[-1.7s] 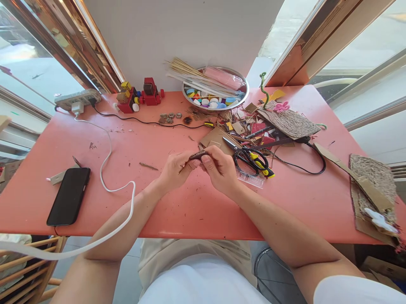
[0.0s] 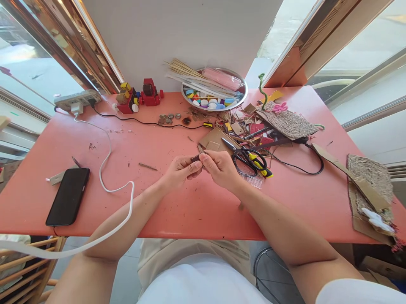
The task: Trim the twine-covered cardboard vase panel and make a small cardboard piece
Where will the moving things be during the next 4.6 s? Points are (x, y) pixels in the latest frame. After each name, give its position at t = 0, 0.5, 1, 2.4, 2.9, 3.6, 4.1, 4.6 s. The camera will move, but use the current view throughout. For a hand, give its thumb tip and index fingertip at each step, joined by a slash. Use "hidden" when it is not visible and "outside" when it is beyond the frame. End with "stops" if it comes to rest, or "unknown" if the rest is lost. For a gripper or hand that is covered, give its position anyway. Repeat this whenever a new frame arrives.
small brown cardboard strip: (197, 158) (202, 152) (212, 143) (200, 151) (189, 156) (176, 147) (178, 150) (182, 153)
left hand: (205, 161)/(195, 172) (168, 125)/(167, 151) (147, 119)/(154, 141) (165, 161)/(167, 144) (181, 150)/(185, 153) (175, 153)/(173, 144) (177, 155)/(175, 144) (181, 159)/(180, 147)
right hand: (200, 154)/(207, 170) (208, 145)/(212, 160) (215, 136)/(218, 151) (202, 145)/(207, 160) (186, 160)/(186, 164) (190, 156)/(184, 160) (184, 161)/(185, 158) (184, 159)/(179, 153)

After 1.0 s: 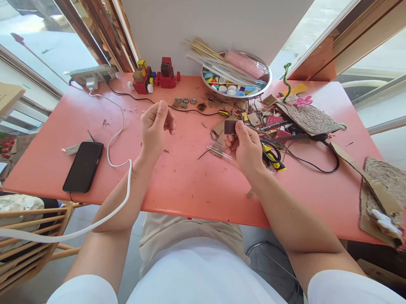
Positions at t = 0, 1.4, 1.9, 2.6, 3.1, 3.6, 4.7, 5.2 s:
small brown cardboard strip: (231, 127) (217, 135) (201, 142) (189, 132) (191, 135) (193, 139) stops
left hand: (169, 95)/(171, 121) (176, 146)/(179, 129) (194, 134)/(197, 139) (187, 138)/(186, 129) (190, 140)/(188, 128) (193, 144)/(193, 133) (190, 144)/(188, 136) (192, 145)/(187, 137)
right hand: (239, 118)/(235, 138) (223, 126)/(222, 146) (198, 146)/(197, 150) (201, 143)/(194, 147) (196, 146)/(197, 144) (195, 145)/(191, 138) (199, 143)/(195, 136) (200, 143)/(194, 133)

